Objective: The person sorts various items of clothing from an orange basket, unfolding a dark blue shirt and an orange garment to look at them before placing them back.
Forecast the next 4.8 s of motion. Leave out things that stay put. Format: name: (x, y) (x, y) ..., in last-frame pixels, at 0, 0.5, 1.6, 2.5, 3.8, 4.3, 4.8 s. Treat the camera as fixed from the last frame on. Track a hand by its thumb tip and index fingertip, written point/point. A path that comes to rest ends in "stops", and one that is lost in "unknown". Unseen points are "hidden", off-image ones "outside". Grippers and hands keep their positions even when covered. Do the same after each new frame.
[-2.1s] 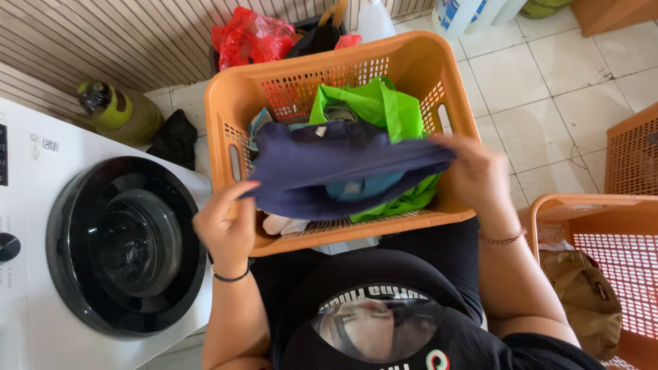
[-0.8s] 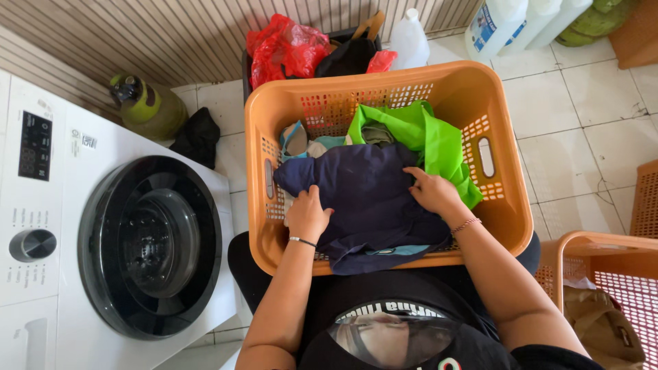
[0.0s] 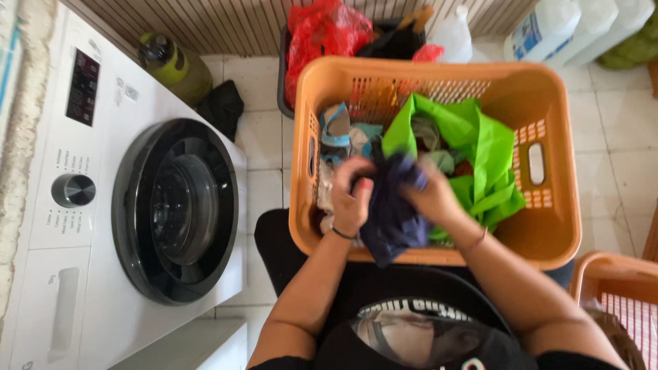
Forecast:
dark blue shirt: (393, 206) (339, 168) (363, 186) stops
orange garment: (464, 170) (464, 170) (469, 188) outside outside outside outside
left hand: (367, 181)/(363, 166) (328, 186)/(312, 156) (360, 193)/(364, 181) (383, 181)/(384, 180) (444, 162)/(434, 141) (423, 195)/(423, 187) (431, 192)/(429, 183)
right hand: (399, 189)/(401, 160) (341, 220)/(338, 202) (423, 211)/(419, 188) outside (622, 202)/(625, 193) (444, 196)/(446, 194) (451, 187)/(452, 185)

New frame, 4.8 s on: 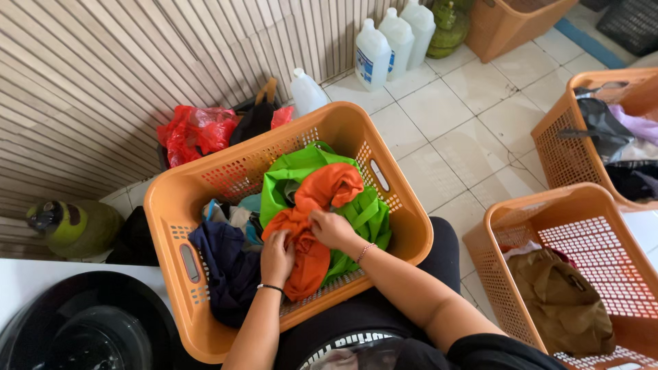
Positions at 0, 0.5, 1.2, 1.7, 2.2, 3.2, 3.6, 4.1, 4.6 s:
orange garment: (311, 221) (299, 231) (293, 243) (290, 246) (281, 258) (284, 261) (282, 263) (286, 258) (272, 255)
left hand: (293, 239)/(289, 231) (231, 239)/(254, 230) (268, 242)/(273, 245) (263, 238)/(268, 240) (253, 238)/(261, 245) (259, 238)/(264, 243) (243, 239)/(245, 245) (271, 241)/(270, 245) (242, 242)/(246, 243)
right hand: (311, 224)/(312, 222) (313, 226)/(313, 210) (310, 217)/(301, 211) (305, 219)/(296, 205) (288, 252)/(285, 246) (290, 253)/(287, 249) (300, 250)/(295, 246) (295, 243)/(289, 237) (290, 239)/(288, 232)

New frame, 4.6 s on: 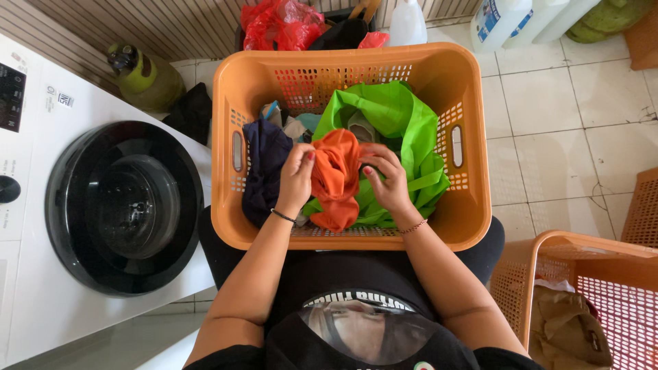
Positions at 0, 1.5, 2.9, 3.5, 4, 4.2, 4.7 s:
orange garment: (335, 177) (331, 177) (353, 184) (347, 190) (343, 183) (350, 184) (348, 173)
left hand: (313, 152)/(315, 155) (304, 150)/(299, 153) (343, 183)/(347, 174) (341, 176)/(338, 176) (350, 188)/(329, 145) (350, 209)/(339, 153) (318, 187)/(322, 153)
right hand: (360, 169)/(360, 161) (367, 160)/(367, 166) (370, 168)/(370, 171) (358, 179)/(358, 174) (361, 176)/(360, 172) (368, 167)/(367, 168) (395, 155)/(393, 154)

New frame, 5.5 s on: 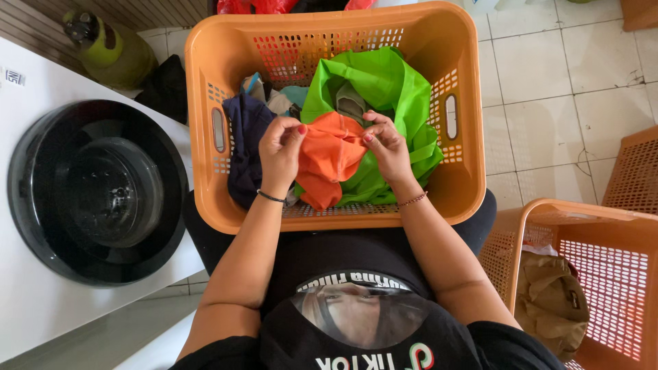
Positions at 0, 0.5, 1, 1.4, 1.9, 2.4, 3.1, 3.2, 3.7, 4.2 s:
orange garment: (329, 156) (331, 160) (346, 156) (347, 141) (332, 141) (328, 159) (321, 153) (322, 153) (326, 156) (330, 154)
left hand: (306, 127)/(302, 130) (332, 145)/(329, 143) (329, 168)/(329, 133) (304, 155)/(308, 132) (284, 146)/(281, 128) (343, 139)/(342, 147) (303, 128)/(312, 129) (309, 129)/(316, 130) (329, 137)/(334, 137) (305, 156)/(311, 137)
right hand: (366, 137)/(365, 138) (346, 160)/(345, 155) (359, 149)/(359, 144) (407, 121)/(408, 122) (406, 120)/(408, 121) (347, 156)/(347, 153) (351, 146)/(349, 134) (346, 151)/(345, 144) (350, 152)/(349, 149) (369, 136)/(367, 140)

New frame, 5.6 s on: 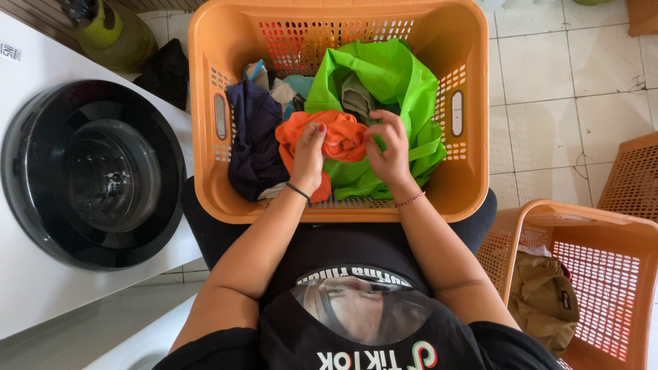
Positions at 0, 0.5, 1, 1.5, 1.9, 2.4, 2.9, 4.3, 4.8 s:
orange garment: (327, 142) (326, 143) (327, 144) (333, 137) (327, 130) (320, 133) (320, 132) (317, 131) (323, 133)
left hand: (322, 124)/(326, 131) (330, 131)/(332, 140) (320, 128)/(326, 128) (292, 129)/(294, 123) (333, 137)/(322, 138) (328, 131)/(332, 126) (334, 126)/(337, 128) (332, 138)/(335, 129) (328, 137)/(328, 133)
right hand: (366, 140)/(369, 134) (353, 150)/(358, 141) (357, 143)/(360, 141) (426, 118)/(422, 117) (387, 120)/(388, 122) (370, 132)/(369, 133) (354, 153)/(355, 141) (355, 154)/(363, 149) (360, 146)/(370, 114)

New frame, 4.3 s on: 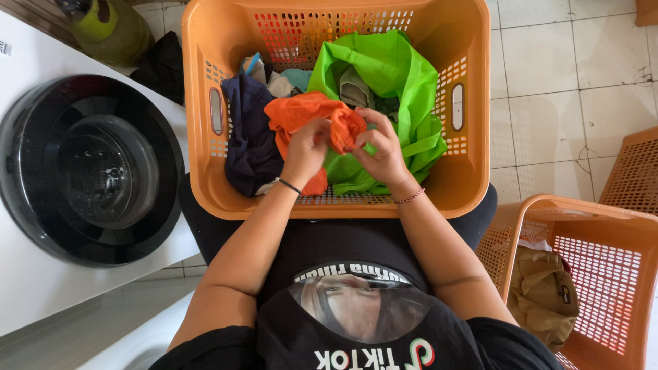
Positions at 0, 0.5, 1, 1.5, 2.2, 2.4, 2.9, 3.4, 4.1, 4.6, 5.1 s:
orange garment: (314, 125) (319, 127) (321, 126) (313, 120) (335, 119) (327, 141) (311, 167) (320, 157) (308, 160) (313, 154) (322, 154)
left hand: (329, 132)/(332, 123) (325, 131)/(325, 127) (299, 130)/(289, 119) (291, 129)/(274, 110) (298, 138)/(288, 115) (294, 125)/(301, 122) (290, 123)/(292, 120) (275, 126)/(283, 118) (294, 124)/(299, 123) (278, 117)/(268, 106) (297, 128)/(300, 130)
right hand: (352, 148)/(360, 143) (357, 141)/(368, 108) (376, 123)/(384, 99) (320, 146)/(329, 102) (377, 83)/(366, 68) (359, 116)/(345, 106) (329, 146)/(330, 130) (354, 110)/(355, 100) (313, 142)/(309, 134) (339, 123)/(332, 118) (335, 124)/(339, 115)

